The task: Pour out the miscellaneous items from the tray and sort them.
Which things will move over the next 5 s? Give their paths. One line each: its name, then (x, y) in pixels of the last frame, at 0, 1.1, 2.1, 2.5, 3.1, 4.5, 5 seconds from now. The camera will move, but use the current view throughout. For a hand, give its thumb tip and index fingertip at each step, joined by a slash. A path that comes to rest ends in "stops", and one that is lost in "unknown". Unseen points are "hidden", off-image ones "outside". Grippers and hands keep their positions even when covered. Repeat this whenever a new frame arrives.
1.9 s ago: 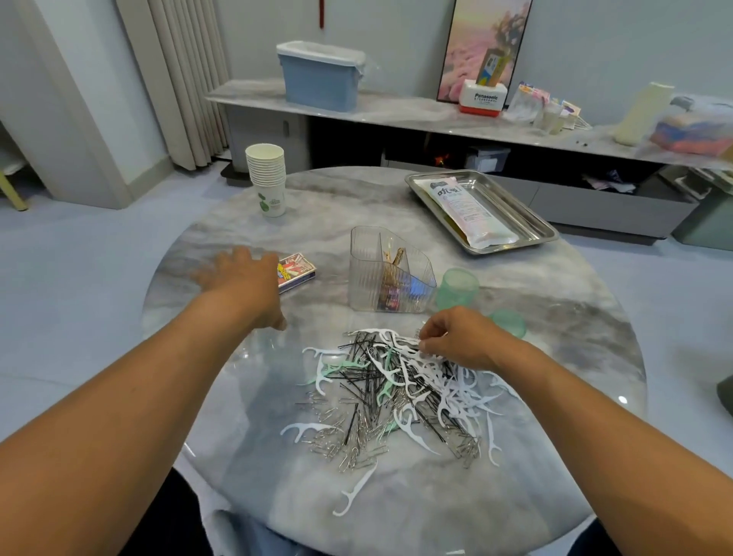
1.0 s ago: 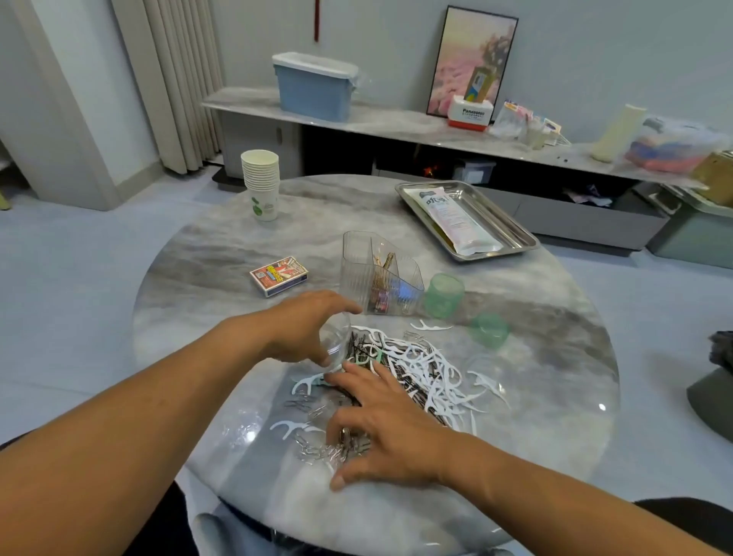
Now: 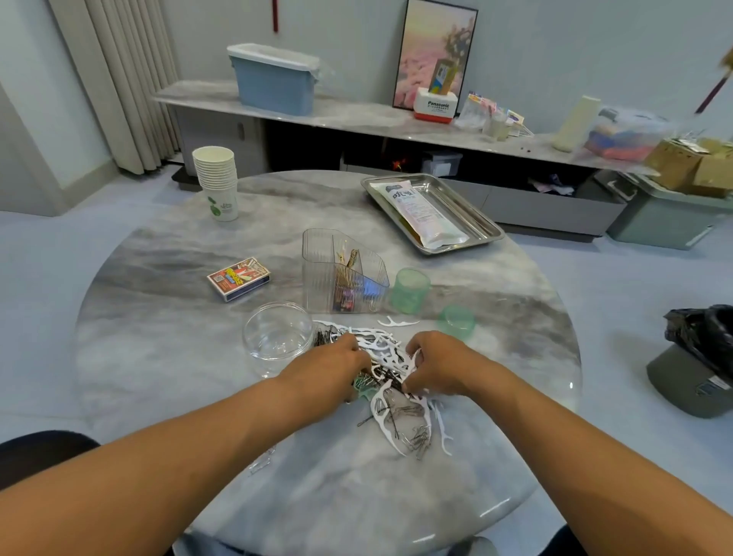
bunch of white floss picks: hidden (386, 334) (382, 320) (369, 315) (364, 334) (368, 317) (372, 316)
left hand: (351, 390)/(368, 365) (377, 322)/(387, 324) (371, 325)/(380, 328) (361, 323)/(369, 328) (356, 333)/(361, 341) (364, 321)/(368, 323) (366, 321)/(369, 319)
right hand: (405, 390)/(409, 356) (395, 349)/(396, 338) (394, 318)/(384, 321) (359, 340)/(352, 301) (398, 274)/(389, 267) (380, 313)/(370, 296) (374, 326)/(372, 307)

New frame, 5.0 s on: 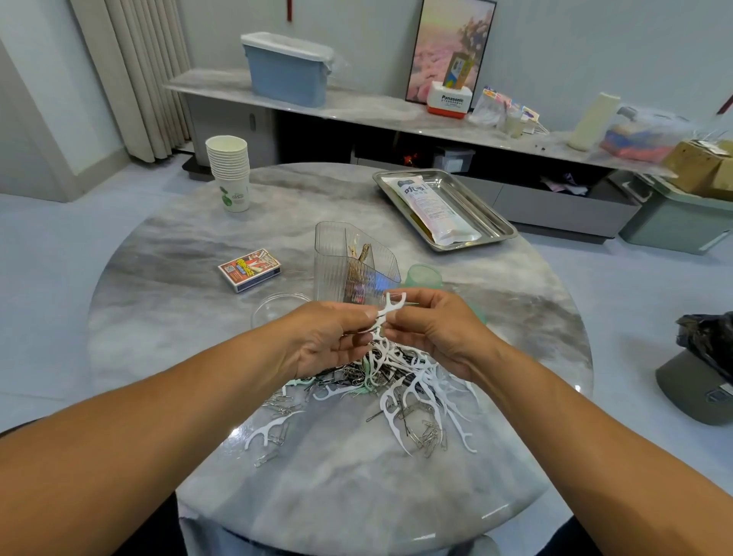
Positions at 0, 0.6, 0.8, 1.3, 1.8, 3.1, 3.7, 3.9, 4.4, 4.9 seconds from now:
bunch of white floss picks: (385, 312) (399, 319) (392, 330) (394, 360) (387, 326) (388, 318) (385, 315) (376, 306) (379, 303) (366, 307)
left hand: (378, 317)/(382, 315) (400, 333)/(409, 349) (386, 339)/(400, 357) (380, 348)/(398, 358) (380, 340)/(394, 345) (395, 345)/(408, 330) (388, 311)/(392, 321) (389, 309)/(391, 315) (392, 311)/(396, 314) (378, 321)/(393, 318)
right hand: (387, 321)/(384, 302) (393, 318)/(388, 325) (424, 345)/(442, 350) (439, 388)/(456, 386) (454, 342)/(465, 342) (414, 322)/(414, 328) (402, 326)/(402, 327) (409, 312)/(412, 314) (399, 307)/(396, 311) (397, 312)/(397, 316)

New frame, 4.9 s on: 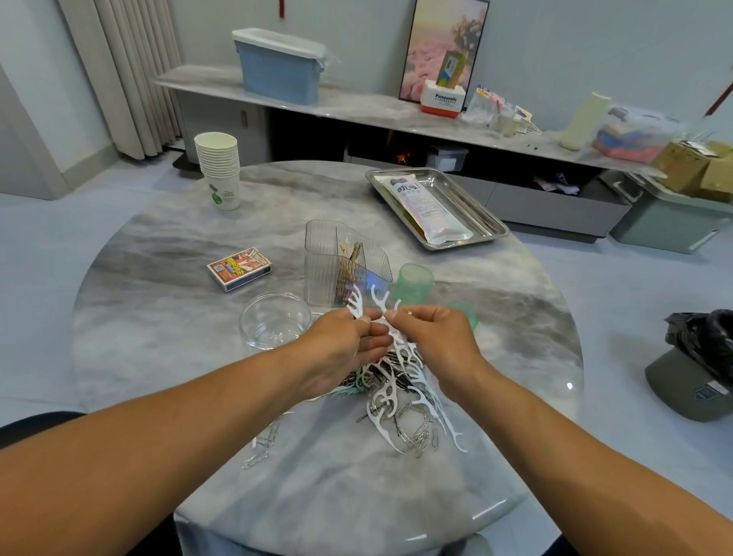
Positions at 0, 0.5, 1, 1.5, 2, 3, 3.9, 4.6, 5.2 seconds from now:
bunch of white floss picks: (356, 306) (349, 327) (366, 361) (366, 336) (361, 346) (340, 306) (343, 278) (325, 306) (392, 277)
left hand: (369, 320)/(384, 317) (357, 307)/(378, 309) (382, 293)/(408, 322) (382, 291)/(393, 326) (373, 281)/(399, 331) (315, 263)/(338, 287) (326, 245)/(332, 266) (307, 358)/(282, 273) (337, 312)/(273, 234)
right hand: (387, 311)/(387, 315) (365, 323)/(355, 318) (373, 322)/(376, 346) (385, 310)/(366, 304) (368, 328)/(362, 328) (356, 308)/(353, 302) (367, 290)/(367, 291) (347, 311)/(346, 314) (413, 286)/(413, 288)

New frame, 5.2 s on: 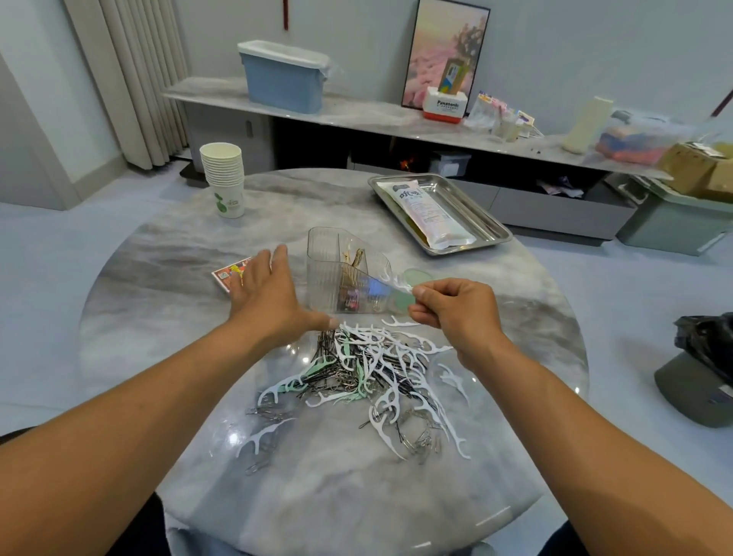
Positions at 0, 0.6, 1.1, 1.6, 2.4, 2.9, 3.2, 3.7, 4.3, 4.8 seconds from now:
green translucent cup: (410, 288) (410, 288) (433, 271) (345, 293) (320, 305) (323, 304) (331, 309) (344, 315) (351, 322) (337, 310)
bunch of white floss picks: (395, 283) (454, 258) (469, 244) (364, 302) (333, 301) (339, 304) (347, 307) hidden hidden (349, 307)
white floss pick: hidden hidden hidden hidden hidden hidden (393, 325) (399, 297) (363, 319) hidden
left hand: (341, 318)/(278, 241) (449, 296)/(428, 221) (447, 297)/(436, 236) (365, 324)/(364, 260) (339, 326)/(326, 255) (344, 331)/(324, 278) (355, 336)/(333, 285) (370, 345)/(347, 289) (378, 355)/(362, 297) (367, 336)/(339, 279)
right hand: (417, 292)/(416, 294) (471, 270)/(472, 275) (482, 241)/(482, 245) (382, 303)/(383, 303) (372, 355)/(404, 340) (376, 360)/(385, 350) (400, 339)/(397, 335) (403, 302)/(395, 301) (359, 322)/(355, 308) (370, 360)/(388, 340)

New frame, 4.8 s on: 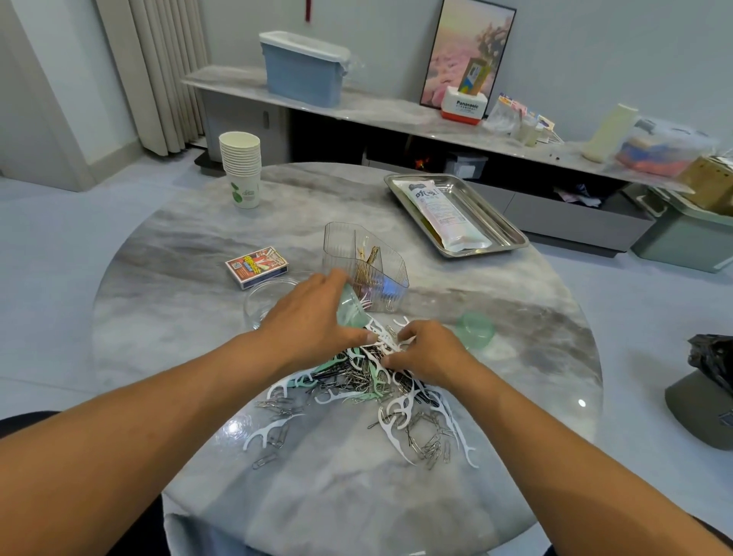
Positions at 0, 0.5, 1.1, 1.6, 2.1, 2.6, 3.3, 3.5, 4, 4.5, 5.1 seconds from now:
green translucent cup: (350, 307) (346, 310) (347, 317) (348, 320) (358, 316) (356, 309) (348, 313) (347, 313) (353, 321) (361, 325) (356, 314)
white floss pick: hidden hidden hidden (419, 325) (394, 288) (381, 300) hidden hidden hidden hidden hidden
white floss pick: hidden hidden hidden hidden hidden hidden hidden (409, 357) (397, 306) (376, 314) (435, 333)
left hand: (379, 336)/(353, 276) (373, 338)/(349, 274) (372, 341)/(349, 286) (372, 349)/(354, 287) (388, 348)/(370, 285) (379, 338)/(368, 270) (368, 333)/(354, 267) (368, 332)/(356, 267) (374, 348)/(366, 275) (381, 355)/(376, 281) (382, 343)/(364, 280)
right hand: (379, 360)/(397, 340) (403, 336)/(413, 335) (426, 349)/(433, 349) (442, 334)/(437, 326) (391, 300)/(393, 299) (399, 287)/(397, 303) (404, 371)/(415, 365) (408, 355)/(419, 357) (406, 302)/(399, 309) (376, 319)/(377, 314) (436, 304)/(415, 308)

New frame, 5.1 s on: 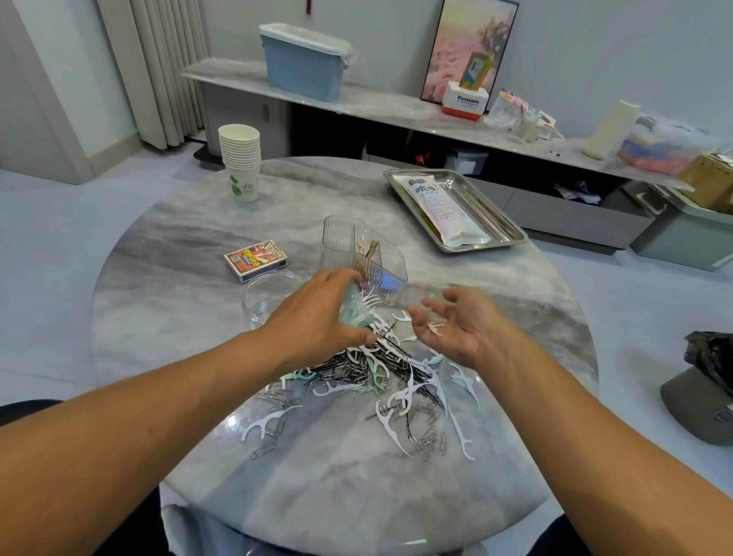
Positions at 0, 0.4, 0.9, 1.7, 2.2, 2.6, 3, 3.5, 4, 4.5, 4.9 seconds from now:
green translucent cup: (355, 307) (352, 313) (357, 310) (343, 301) (348, 311) (361, 322) (345, 287) (341, 292) (341, 298) (351, 316) (344, 305)
bunch of white floss picks: (369, 300) (367, 307) (364, 303) (357, 296) (363, 304) (362, 294) (361, 283) (356, 288) (357, 294) stops
white floss pick: (434, 327) (409, 292) (384, 282) hidden hidden hidden hidden hidden hidden hidden hidden
white floss pick: hidden hidden hidden (393, 347) (404, 317) (370, 305) hidden hidden hidden hidden hidden
white floss pick: hidden hidden hidden hidden hidden hidden hidden hidden (392, 309) (389, 289) (406, 292)
left hand: (381, 336)/(364, 274) (375, 341)/(365, 273) (379, 341)/(371, 272) (364, 328)/(350, 259) (368, 340)/(359, 268) (383, 358)/(377, 284) (369, 315)/(349, 252) (363, 318)/(346, 259) (362, 327)/(348, 265) (373, 342)/(376, 271) (363, 331)/(361, 255)
right hand: (435, 298)/(414, 302) (409, 311)/(410, 297) (394, 284)/(391, 287) (403, 353)/(414, 352) (416, 318)/(415, 319) (373, 310)/(371, 306) (394, 335)/(394, 338) (373, 381)/(387, 362) (398, 330)/(404, 333) (384, 310)/(393, 313) (396, 313)/(413, 323)

